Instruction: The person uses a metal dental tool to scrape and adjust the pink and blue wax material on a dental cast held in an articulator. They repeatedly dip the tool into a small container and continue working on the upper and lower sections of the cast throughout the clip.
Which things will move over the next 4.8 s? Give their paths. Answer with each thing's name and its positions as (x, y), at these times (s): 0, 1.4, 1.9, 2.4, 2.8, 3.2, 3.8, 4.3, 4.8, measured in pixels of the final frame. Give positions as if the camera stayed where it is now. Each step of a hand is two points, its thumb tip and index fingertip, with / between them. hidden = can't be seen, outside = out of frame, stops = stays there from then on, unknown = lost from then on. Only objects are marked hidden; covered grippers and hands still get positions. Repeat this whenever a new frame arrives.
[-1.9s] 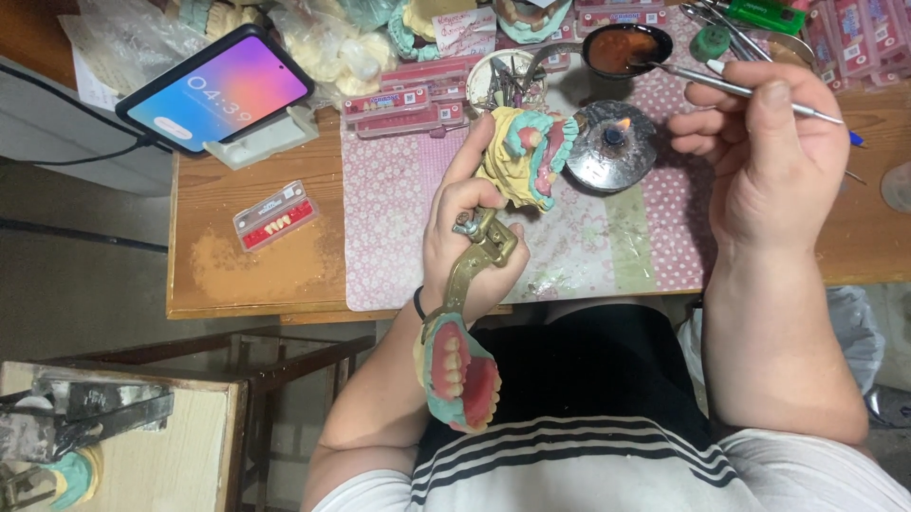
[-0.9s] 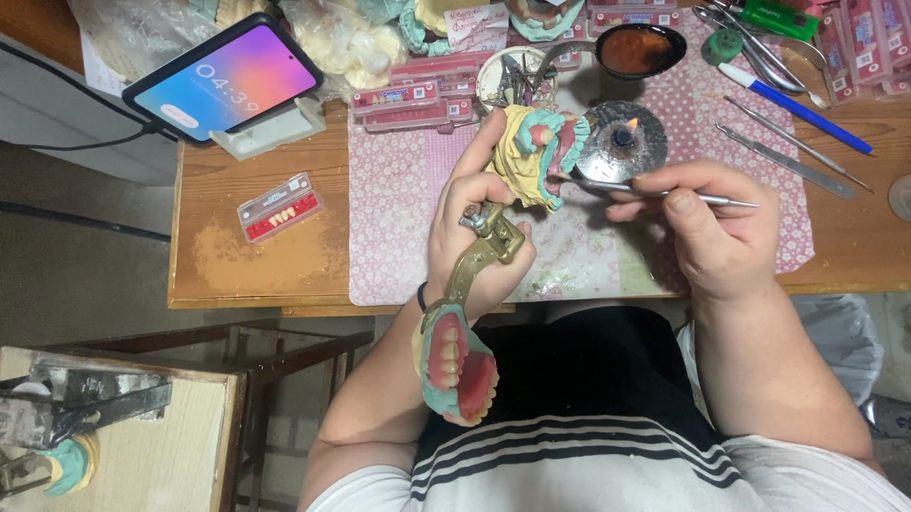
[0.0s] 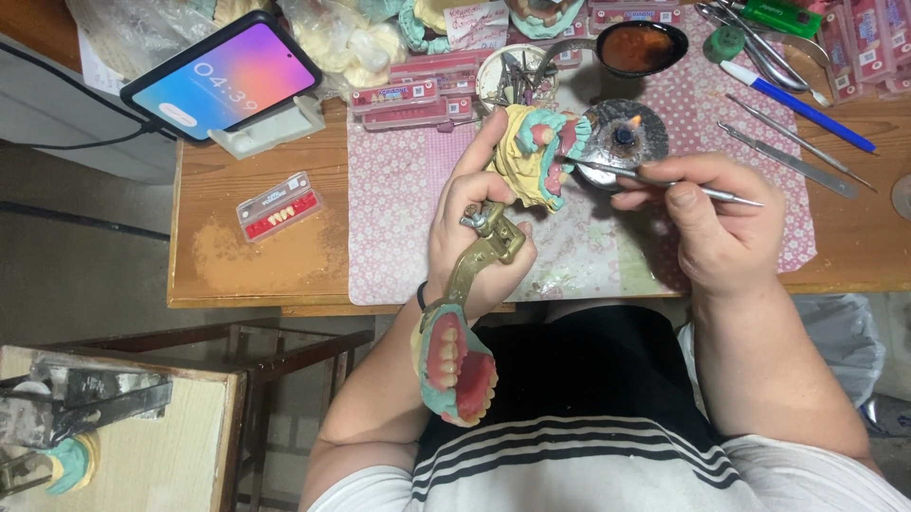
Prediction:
brass articulator with dental casts: (497, 232) (494, 231) (493, 231) (494, 232) (489, 228) (487, 232) (494, 261) (493, 271) (491, 271)
metal dental wax spatula: (660, 182) (669, 174) (674, 173) (749, 133) (762, 110) (767, 155) (755, 200) (678, 244) (688, 244)
left hand: (516, 224)/(507, 197) (515, 223)/(504, 196) (514, 226)/(506, 196) (518, 225)/(507, 195) (520, 221)/(503, 193) (524, 220)/(501, 197) (524, 241)/(508, 230) (525, 248)/(509, 244) (522, 249)/(506, 244)
right hand: (669, 187)/(649, 172) (680, 179)/(663, 166) (684, 178)/(670, 165) (763, 133)/(741, 125) (781, 111)/(765, 102) (780, 167)/(763, 156) (785, 203)/(744, 190) (690, 257)/(651, 237) (706, 248)/(664, 237)

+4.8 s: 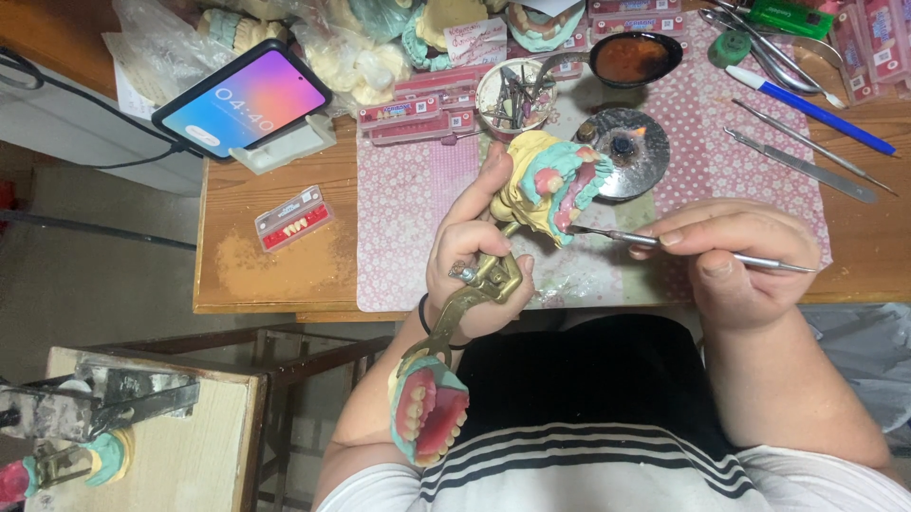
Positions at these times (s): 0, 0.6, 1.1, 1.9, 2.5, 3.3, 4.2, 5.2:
brass articulator with dental casts: (491, 277) (481, 272) (463, 255) (452, 237) (450, 222) (444, 212) (501, 210) (448, 210)
metal dental wax spatula: (689, 250) (701, 239) (677, 225) (789, 141) (792, 112) (797, 82) (565, 230) (550, 266)
left hand: (521, 256)/(505, 251) (520, 253)/(495, 243) (518, 258)/(480, 223) (512, 244)/(474, 209) (509, 232)/(469, 192) (492, 226)/(468, 183) (493, 173)/(470, 114) (499, 168)/(435, 172)
right hand: (706, 255)/(667, 244) (711, 244)/(684, 229) (706, 222)/(676, 217) (804, 133)/(781, 133) (805, 104)/(789, 98) (832, 63)/(802, 68) (515, 316)/(561, 286) (485, 371)/(548, 308)

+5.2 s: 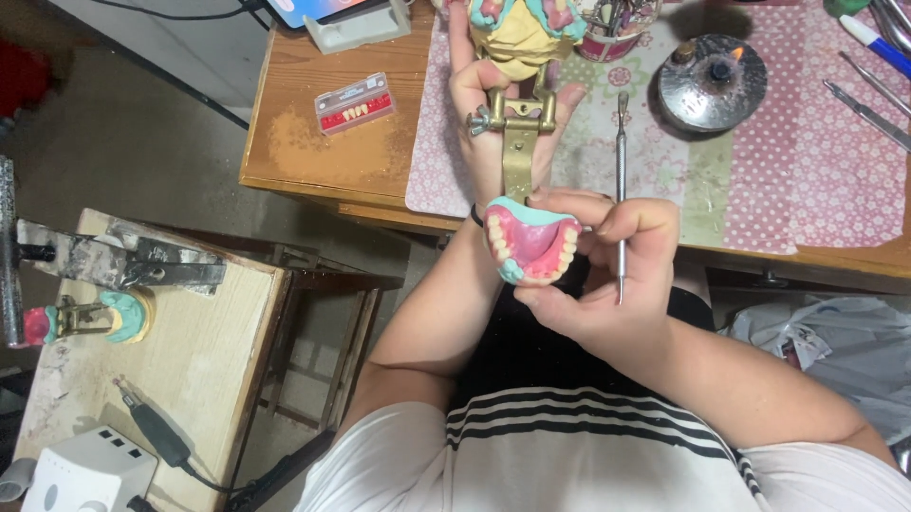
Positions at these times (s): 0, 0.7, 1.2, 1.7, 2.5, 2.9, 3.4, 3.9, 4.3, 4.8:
brass articulator with dental casts: (521, 125) (522, 116) (485, 108) (503, 110) (510, 126) (517, 120) (489, 127) (479, 132) (482, 123) (509, 145)
metal dental wax spatula: (622, 196) (645, 106) (632, 116) (657, 157) (631, 156) (635, 146) (592, 167) (618, 175) (848, 110) (845, 114)
left hand: (576, 97)/(511, 86) (543, 104)/(499, 91) (493, 90)/(465, 94) (484, 125)/(436, 91) (524, 167)/(480, 117) (519, 196)/(488, 132) (536, 244)/(518, 138) (522, 271)/(524, 162) (537, 260)/(539, 170) (571, 269)/(578, 199)
right hand: (527, 294)/(609, 240) (589, 196)/(652, 132) (602, 245)/(638, 161) (543, 292)/(635, 214) (523, 283)/(606, 218) (516, 272)/(605, 204) (495, 281)/(574, 228) (535, 296)/(590, 226) (877, 100)/(829, 80) (876, 101)/(823, 96)

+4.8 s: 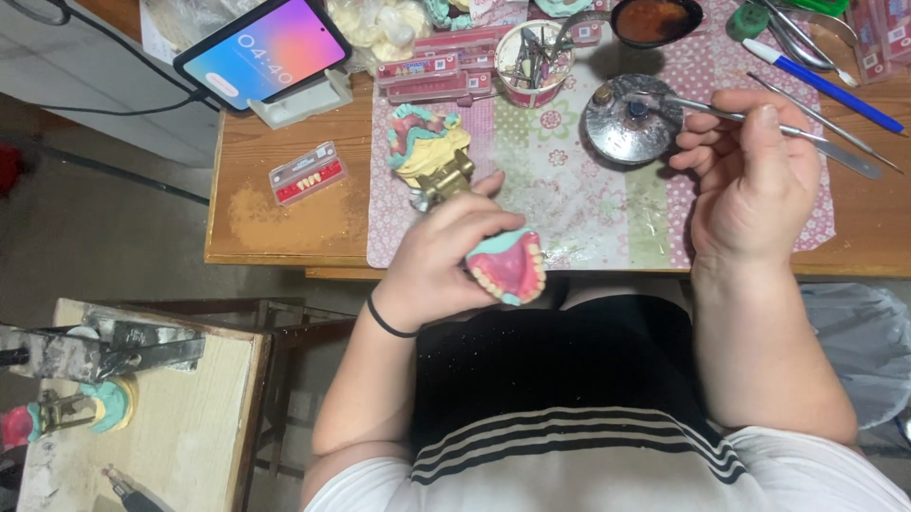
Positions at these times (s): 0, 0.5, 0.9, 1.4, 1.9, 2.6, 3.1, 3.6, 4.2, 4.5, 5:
brass articulator with dental casts: (447, 182) (461, 187) (457, 191) (455, 189) (445, 172) (438, 166) (446, 168) stops
metal dental wax spatula: (740, 118) (732, 116) (725, 116) (727, 114) (734, 113) (725, 119) (728, 119) (595, 232) (593, 244) (596, 223) (586, 220)
left hand: (524, 290)/(519, 224) (513, 287)/(528, 226) (521, 291)/(521, 234) (530, 313)/(529, 230) (530, 275)/(510, 205) (529, 249)/(503, 193) (534, 258)/(508, 200) stops
right hand: (760, 105)/(721, 103) (748, 102)/(715, 102) (743, 101)/(713, 99) (748, 97)/(713, 99) (758, 95)/(716, 100) (746, 101)/(716, 110) (745, 103)/(721, 105) (619, 229)/(594, 229) (619, 248)/(588, 247) (633, 213)/(600, 215) (618, 211)/(589, 213)

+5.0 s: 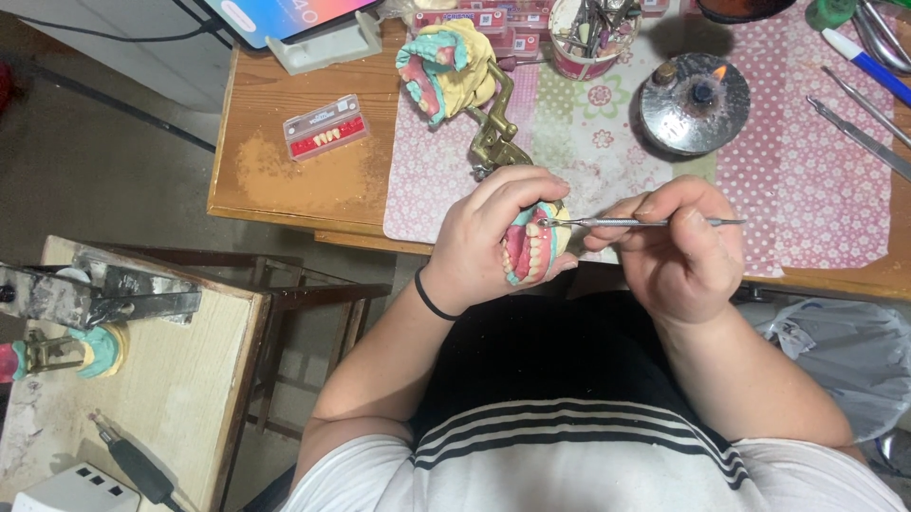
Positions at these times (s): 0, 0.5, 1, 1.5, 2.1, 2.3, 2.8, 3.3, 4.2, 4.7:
metal dental wax spatula: (643, 222) (638, 228) (656, 225) (656, 223) (665, 218) (665, 225) (648, 222) (641, 231) (653, 245) (654, 246)
right hand: (682, 216)/(647, 214) (677, 227)/(644, 223) (689, 228)/(654, 223) (690, 223)/(657, 219) (703, 210)/(668, 211) (704, 213)/(668, 218) (689, 215)/(657, 214) (677, 229)/(649, 224) (686, 253)/(650, 242) (684, 257)/(647, 246)

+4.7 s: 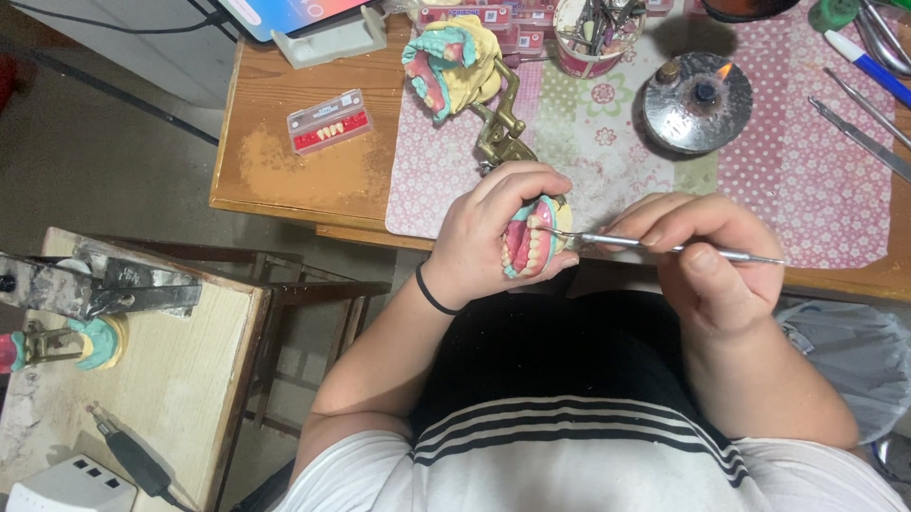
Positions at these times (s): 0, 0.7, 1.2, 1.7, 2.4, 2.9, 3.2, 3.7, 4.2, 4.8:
metal dental wax spatula: (662, 245) (649, 220) (643, 219) (648, 216) (650, 203) (699, 159) (634, 175) (630, 161) (623, 155) (613, 158)
left hand: (577, 259)/(562, 188) (576, 259)/(563, 188) (576, 260)/(563, 189) (578, 260)/(564, 188) (578, 260)/(566, 189) (579, 262)/(558, 175) (571, 249)/(545, 170) (477, 233)/(493, 174) (486, 118)/(488, 126) (476, 131)/(479, 110)
right hand: (693, 256)/(655, 244) (692, 208)/(656, 211) (683, 209)/(649, 211) (686, 206)/(655, 209) (687, 192)/(659, 192) (740, 183)/(682, 177) (560, 298)/(618, 232) (549, 274)/(611, 225) (547, 269)/(608, 219) (544, 256)/(593, 219)

